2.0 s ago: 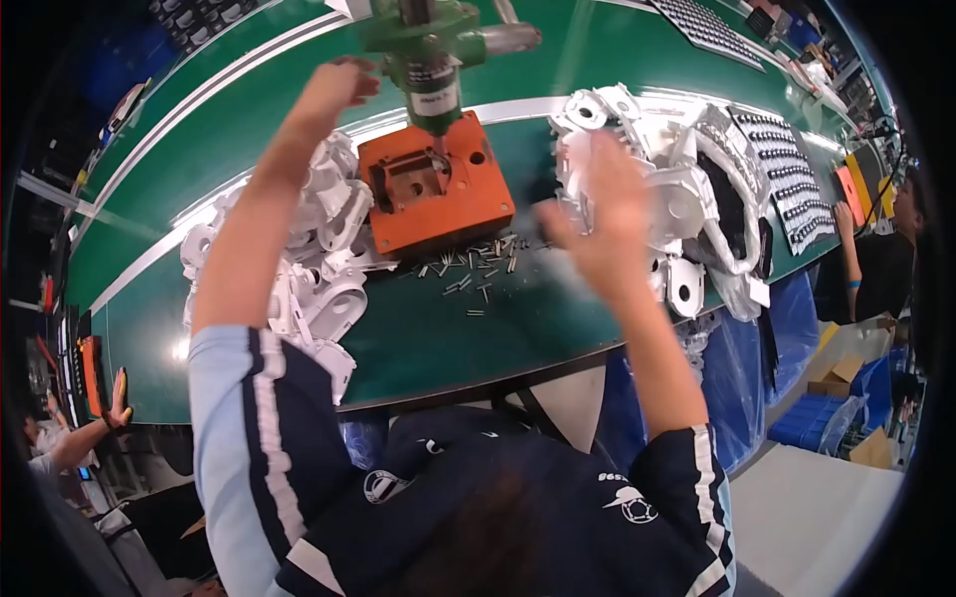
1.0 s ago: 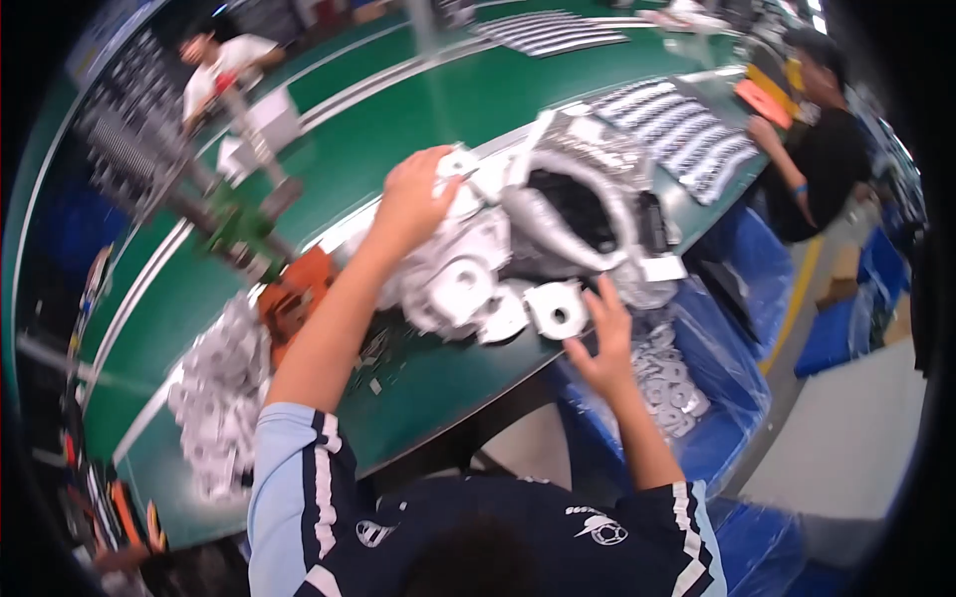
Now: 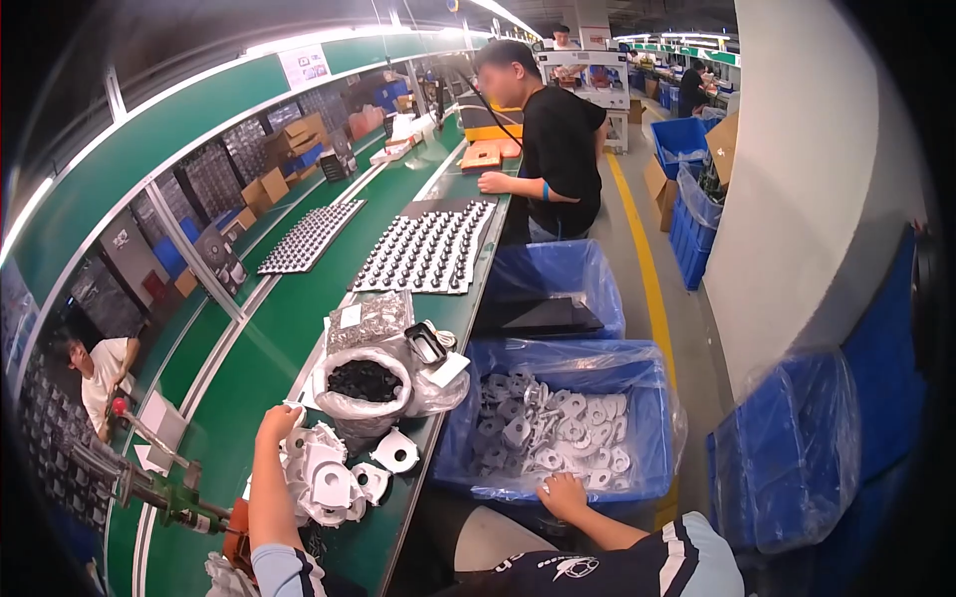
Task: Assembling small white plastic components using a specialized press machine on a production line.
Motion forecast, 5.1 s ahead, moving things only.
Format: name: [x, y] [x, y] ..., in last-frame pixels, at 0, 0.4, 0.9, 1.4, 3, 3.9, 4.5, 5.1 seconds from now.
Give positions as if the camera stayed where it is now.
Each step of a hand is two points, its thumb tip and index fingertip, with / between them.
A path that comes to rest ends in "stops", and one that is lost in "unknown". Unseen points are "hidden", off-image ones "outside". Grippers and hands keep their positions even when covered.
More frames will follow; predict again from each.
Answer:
blue bin with plastic liner: [553, 422] [553, 423] [554, 423] [554, 422] [525, 431] [542, 418] stops
left hand: [297, 408]/[291, 413] [342, 408]/[346, 397] [567, 465]/[570, 444] [499, 507]/[502, 483] [489, 486]/[487, 485] [481, 437]/[462, 431] [491, 413]/[474, 411] [499, 452]/[499, 464]
right hand: [538, 490]/[548, 484] [539, 487]/[551, 486] [540, 485]/[554, 487] [536, 486]/[550, 490] [544, 441]/[556, 428] [547, 426]/[556, 421] [551, 464]/[549, 444] [585, 438]/[601, 424]

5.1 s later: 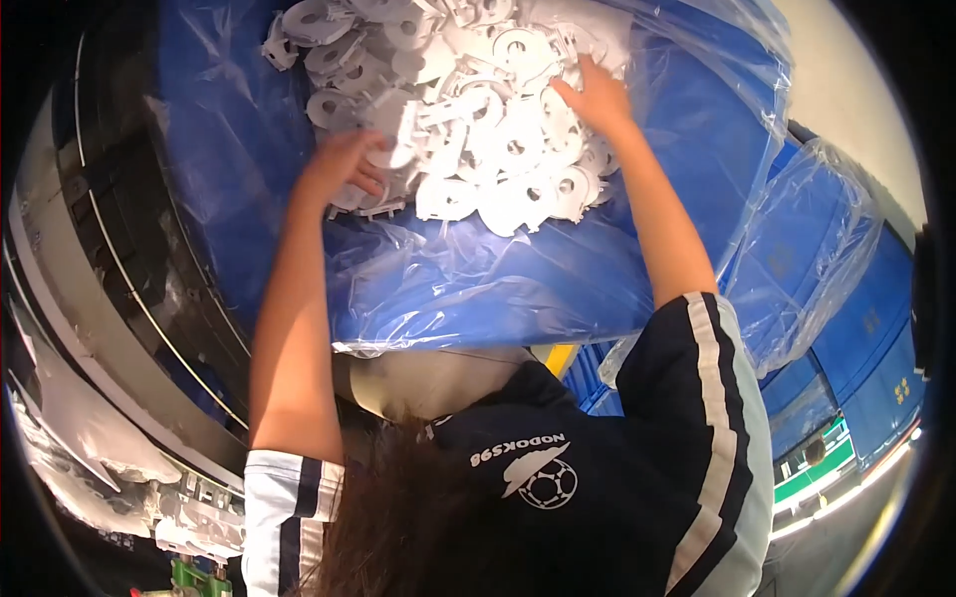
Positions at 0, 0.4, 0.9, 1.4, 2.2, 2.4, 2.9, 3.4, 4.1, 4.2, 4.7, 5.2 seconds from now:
first bunch of white plastic parts: [500, 142] [500, 144] [515, 151] [513, 155] [478, 164] [464, 166] [449, 165] [434, 170] [430, 188] [440, 185] [486, 139] [547, 52]
left hand: [371, 133]/[378, 145] [384, 92]/[363, 67] [462, 155]/[441, 109] [453, 151]/[430, 112] [424, 163]/[401, 131] [409, 165]/[377, 122] [386, 142]/[363, 118] [368, 142]/[362, 152] [376, 147]/[359, 132] [397, 137]/[368, 122] [451, 97]/[398, 76] [518, 25]/[453, 7]
right hand: [546, 78]/[576, 50] [590, 94]/[590, 104] [593, 108]/[590, 128] [593, 113]/[556, 128] [492, 131]/[492, 130] [502, 138]/[506, 140] [501, 124]/[483, 135] [482, 124]/[455, 134] [441, 136]/[417, 148] [448, 134]/[417, 149] [504, 95]/[465, 102] [585, 3]/[543, 0]

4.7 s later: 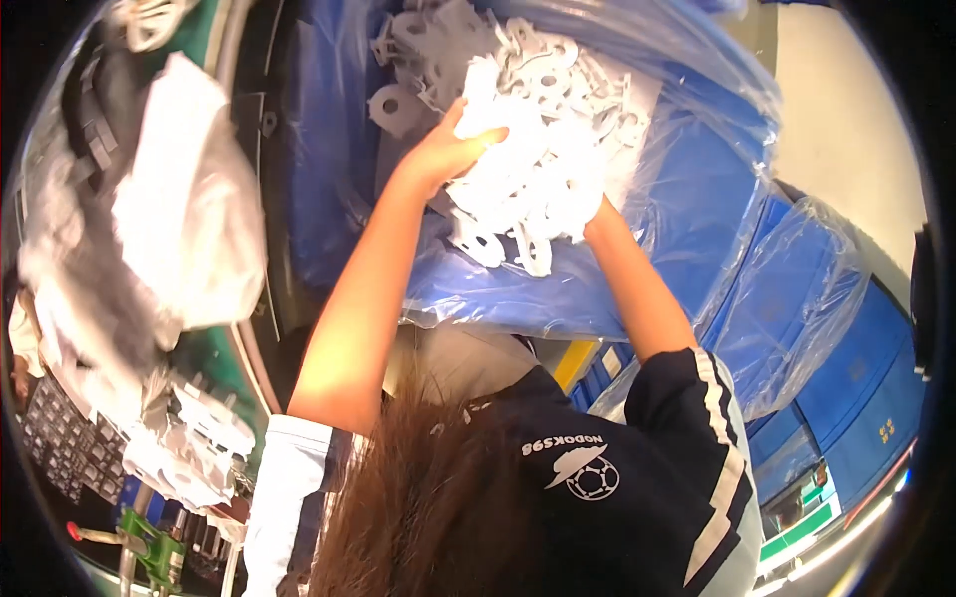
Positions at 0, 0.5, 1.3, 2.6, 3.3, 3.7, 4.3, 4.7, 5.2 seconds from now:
first bunch of white plastic parts: [526, 176] [590, 110] [611, 181] [67, 461] [129, 394] [146, 444] stops
left hand: [509, 130]/[461, 105] [581, 79]/[523, 55] [610, 143]/[584, 120] [70, 472]/[60, 421] [138, 439]/[105, 425] [251, 497]/[198, 508] [299, 454]/[275, 464] [430, 248]/[430, 228] [510, 159]/[481, 129]
right hand: [552, 138]/[517, 138] [631, 70]/[597, 63] [671, 62]/[674, 52] unknown

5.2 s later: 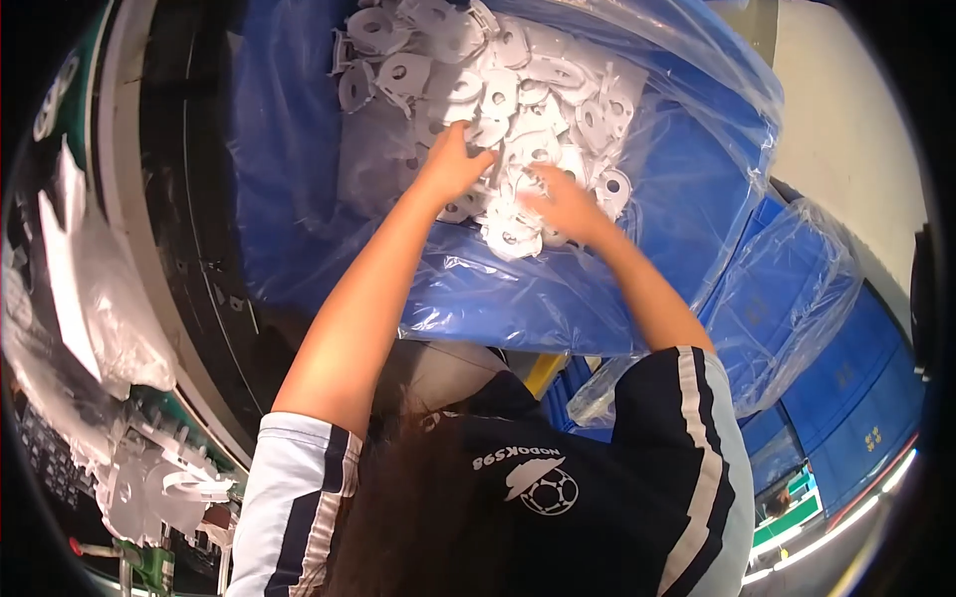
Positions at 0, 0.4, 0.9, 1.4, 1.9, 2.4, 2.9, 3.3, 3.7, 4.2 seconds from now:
second bunch of white plastic parts: [515, 164] [524, 181] [534, 190] [519, 190] [492, 200] [475, 199] [464, 191] [470, 184] [559, 146] hidden
left hand: [487, 151]/[457, 120] [485, 159]/[447, 124] [508, 221]/[487, 164] [473, 188]/[450, 129] [454, 170]/[420, 137] [444, 169]/[414, 148] [457, 143]/[434, 142] [471, 145]/[462, 148] [552, 128]/[533, 111] unknown
right hand: [525, 187]/[539, 161] [573, 162]/[612, 149] [589, 175]/[593, 194] [576, 185]/[558, 204] [539, 173]/[519, 176] [504, 169]/[504, 163] [497, 158]/[487, 148] [493, 159]/[474, 154] [583, 130]/[575, 118] unknown

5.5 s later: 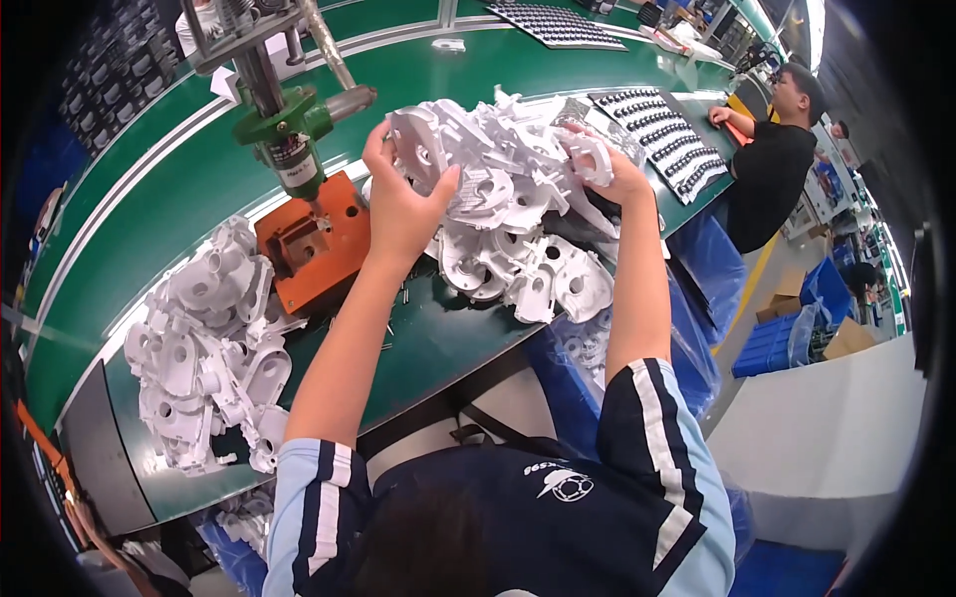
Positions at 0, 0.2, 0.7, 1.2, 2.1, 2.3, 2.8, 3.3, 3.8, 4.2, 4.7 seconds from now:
second bunch of white plastic parts: [493, 157] [481, 162] [472, 184] stops
white plastic part with round hole: [448, 45] [448, 45] [448, 45] [448, 45] [448, 45] [448, 45] [448, 45] outside outside [480, 77] [525, 136]
white plastic part with round hole: hidden hidden [439, 87] [439, 87] [439, 87] [439, 87] [439, 87] [439, 87] [439, 87] [479, 78] [518, 81]
left hand: [455, 171]/[398, 124] [471, 216]/[462, 144] [486, 252]/[489, 185] [512, 222]/[478, 149] [470, 189]/[451, 131] [434, 195]/[429, 175] [345, 384]/[346, 379] [325, 465]/[326, 467] outside outside [338, 590]/[342, 583]
right hand: [581, 151]/[566, 126] [584, 146]/[576, 117] [563, 135]/[556, 122] [553, 78]/[534, 78] [690, 95]/[677, 85] [620, 36]/[610, 33] [520, 55]/[519, 46] [516, 55]/[513, 38] [518, 61]/[521, 58] [504, 104]/[502, 94] [538, 114]/[528, 106]

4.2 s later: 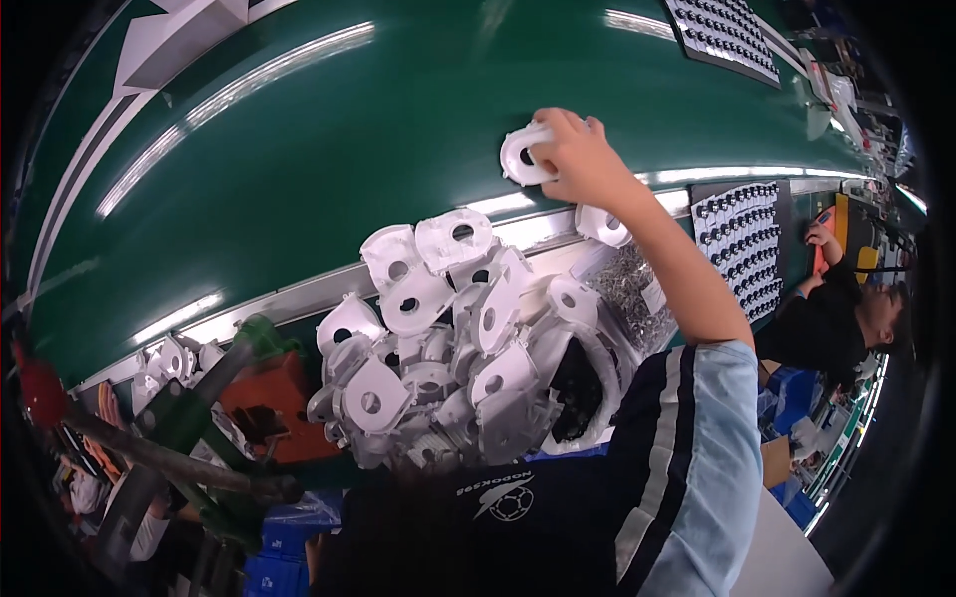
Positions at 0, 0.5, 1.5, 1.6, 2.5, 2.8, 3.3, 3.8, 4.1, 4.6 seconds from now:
white plastic part with round hole: [533, 139] [547, 295] hidden hidden hidden hidden hidden hidden hidden hidden
white plastic part with round hole: [524, 160] [548, 337] hidden hidden hidden hidden hidden hidden hidden hidden
blue bin with plastic liner: [547, 454] [547, 454] [547, 454] [547, 454] [567, 409] [566, 408] [557, 409] [548, 414] [539, 410] [540, 422]
left hand: [338, 558]/[336, 548] [308, 550]/[310, 542] [339, 520]/[336, 521] [344, 517]/[342, 518] [377, 493]/[380, 484] [365, 491]/[366, 478] [311, 431]/[315, 426] [331, 451]/[334, 446] [336, 452]/[339, 442] [318, 457]/[317, 449]
right hand: [556, 178]/[560, 165] [558, 347]/[564, 296] [539, 518]/[552, 528] [517, 457]/[539, 447] [466, 350]/[472, 336] [483, 406]/[488, 397] [477, 407]/[485, 400] [472, 418]/[495, 396] [491, 454]/[510, 443] [470, 400]/[476, 381]

